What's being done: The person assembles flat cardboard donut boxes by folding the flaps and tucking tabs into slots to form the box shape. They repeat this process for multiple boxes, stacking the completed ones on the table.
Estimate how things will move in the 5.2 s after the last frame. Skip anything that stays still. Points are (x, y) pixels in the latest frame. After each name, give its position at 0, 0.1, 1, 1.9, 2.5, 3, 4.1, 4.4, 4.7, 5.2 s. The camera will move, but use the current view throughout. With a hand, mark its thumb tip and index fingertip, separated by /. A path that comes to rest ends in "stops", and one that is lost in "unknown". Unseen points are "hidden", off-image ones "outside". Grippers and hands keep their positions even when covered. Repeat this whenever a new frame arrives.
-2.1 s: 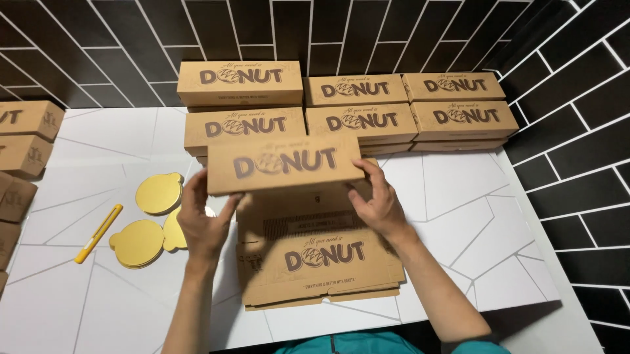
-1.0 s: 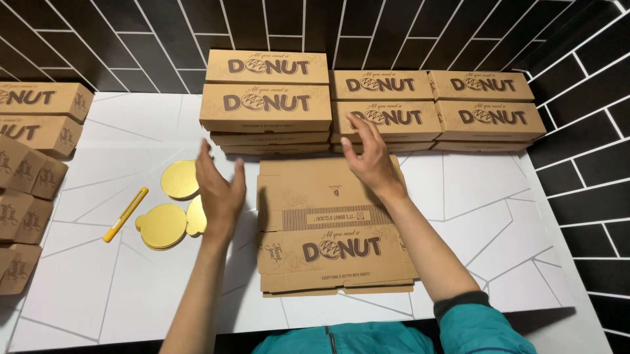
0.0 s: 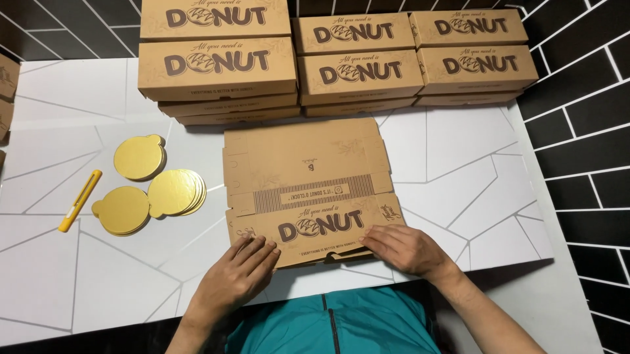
flat cardboard donut box blank: (311, 192) (311, 192) (310, 202) (313, 195) (311, 205) (307, 206) (306, 207) (307, 198) stops
left hand: (272, 268)/(278, 252) (276, 277)/(283, 252) (240, 151)/(227, 157) (271, 154)/(273, 128) (284, 168)/(293, 140) (285, 168)/(286, 139) (289, 172)/(296, 137) (261, 167)/(243, 138) (251, 163)/(238, 124) (263, 170)/(254, 131)
right hand: (372, 246)/(363, 240) (372, 243)/(362, 239) (372, 131)/(374, 110) (337, 141)/(335, 121) (314, 164)/(320, 138) (306, 166)/(304, 141) (305, 169)/(301, 137) (337, 161)/(350, 131) (350, 147)/(351, 129) (355, 151)/(353, 128)

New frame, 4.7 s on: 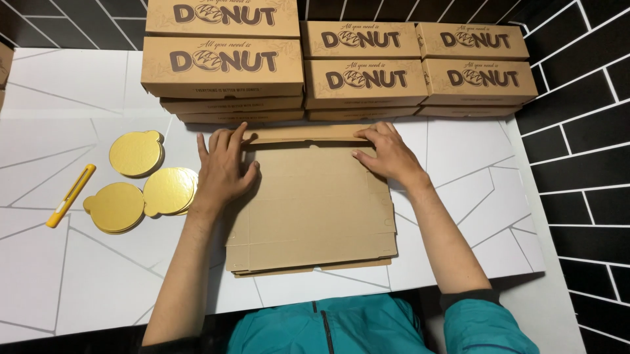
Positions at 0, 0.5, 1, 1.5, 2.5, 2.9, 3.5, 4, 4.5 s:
flat cardboard donut box blank: (309, 202) (310, 201) (314, 211) (312, 201) (313, 212) stops
left hand: (255, 165)/(244, 125) (266, 173)/(260, 133) (258, 164)/(257, 160) (252, 163)/(206, 123) (246, 186)/(260, 180) (240, 200)/(258, 187) (299, 207)/(307, 180) (296, 209)/(296, 176) (263, 207)/(241, 180)
right hand: (355, 154)/(357, 136) (360, 159)/(359, 135) (380, 166)/(366, 157) (355, 177)/(361, 156) (372, 191)/(365, 172) (390, 185)/(363, 181) (309, 212)/(308, 177) (319, 212)/(314, 176) (367, 204)/(375, 175)

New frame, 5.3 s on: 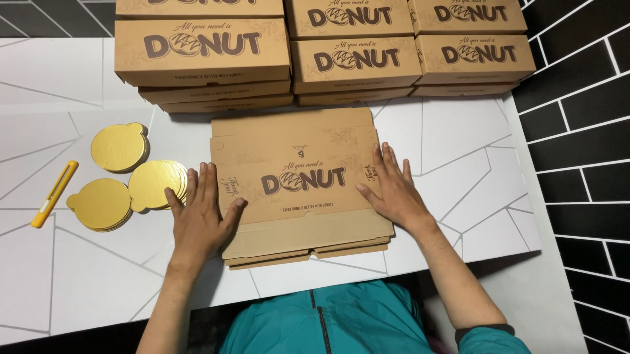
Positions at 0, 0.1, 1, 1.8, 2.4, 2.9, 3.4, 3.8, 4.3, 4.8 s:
flat cardboard donut box blank: (304, 202) (304, 202) (299, 187) (297, 184) (295, 175) stops
left hand: (244, 199)/(214, 168) (245, 201)/(212, 166) (243, 140)/(203, 118) (300, 258)/(301, 234) (287, 237)/(293, 228) (287, 224)/(297, 216) (305, 258)/(301, 221) (268, 257)/(265, 225) (243, 257)/(230, 228) (313, 262)/(304, 225)
right hand: (356, 183)/(374, 147) (352, 198)/(376, 149) (354, 145)/(373, 110) (334, 255)/(331, 231) (335, 231)/(330, 223) (329, 214)/(327, 208) (307, 257)/(304, 223) (354, 243)/(355, 215) (377, 232)/(371, 214) (308, 256)/(303, 226)

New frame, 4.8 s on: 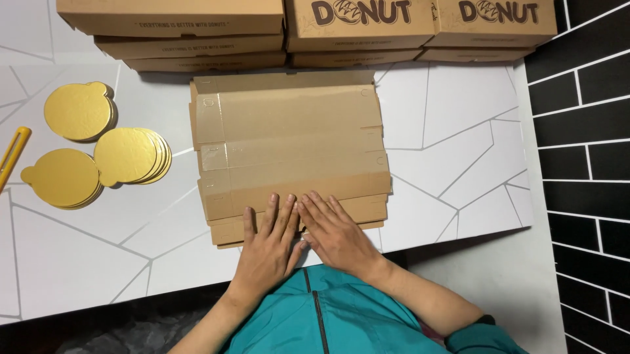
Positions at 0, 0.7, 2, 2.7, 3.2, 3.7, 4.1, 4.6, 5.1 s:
flat cardboard donut box blank: (289, 144) (290, 141) (294, 144) (288, 131) (288, 124) stops
left hand: (308, 242)/(299, 204) (256, 224)/(235, 179) (222, 198)/(217, 188) (227, 149)/(183, 123) (255, 179)/(253, 147) (277, 205)/(277, 165) (261, 197)/(261, 164) (226, 205)/(216, 172) (216, 181)/(183, 155)
right hand: (303, 236)/(297, 204) (364, 204)/(368, 171) (370, 173)/(377, 171) (358, 132)/(383, 111) (299, 182)/(290, 152) (283, 206)/(278, 164) (334, 193)/(334, 157) (368, 186)/(374, 152) (397, 148)/(397, 132)

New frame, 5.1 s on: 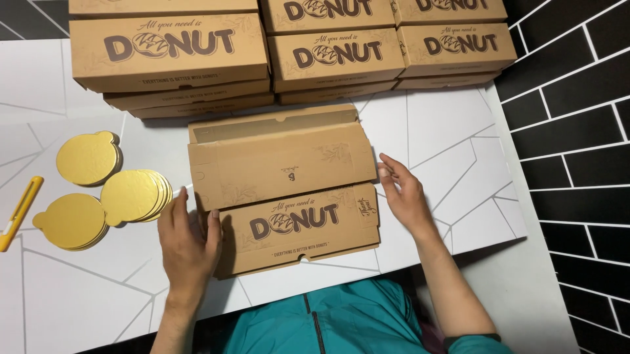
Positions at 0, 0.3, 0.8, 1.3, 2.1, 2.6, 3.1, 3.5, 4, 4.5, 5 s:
flat cardboard donut box blank: (282, 157) (282, 160) (287, 190) stops
left hand: (213, 213)/(182, 191) (215, 212)/(187, 192) (203, 233)/(221, 227) (240, 197)/(251, 178) (325, 144)/(325, 119) (327, 150)/(325, 120) (327, 145)/(324, 119) (323, 149)/(324, 120) (326, 151)/(337, 124) (331, 151)/(329, 131) (342, 163)/(332, 131)
right hand: (382, 171)/(382, 156) (365, 177)/(378, 153) (379, 202)/(360, 201) (371, 144)/(370, 132) (334, 133)/(328, 111) (339, 138)/(333, 111) (340, 150)/(334, 125) (351, 146)/(364, 123) (363, 149)/(362, 139) (371, 147)/(362, 136) (371, 162)/(367, 154)

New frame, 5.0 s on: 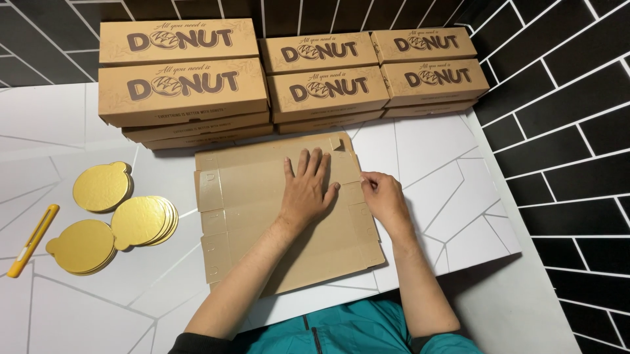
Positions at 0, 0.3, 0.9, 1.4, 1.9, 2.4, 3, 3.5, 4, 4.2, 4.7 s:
left hand: (337, 184)/(327, 156) (337, 182)/(323, 154) (345, 188)/(320, 155) (314, 176)/(315, 152) (316, 179)/(319, 159) (320, 182)/(319, 159) (324, 196)/(316, 150) (333, 197)/(314, 161) (321, 207)/(326, 185) (323, 207)/(329, 194) (329, 208)/(327, 199)
right hand: (364, 183)/(360, 176) (361, 182)/(360, 170) (351, 177)/(355, 170) (324, 184)/(322, 171) (329, 171)/(327, 155) (334, 199)/(332, 179) (366, 208)/(363, 180) (367, 192)/(356, 181) (347, 207)/(338, 188) (340, 215)/(330, 196) (340, 210)/(336, 189)

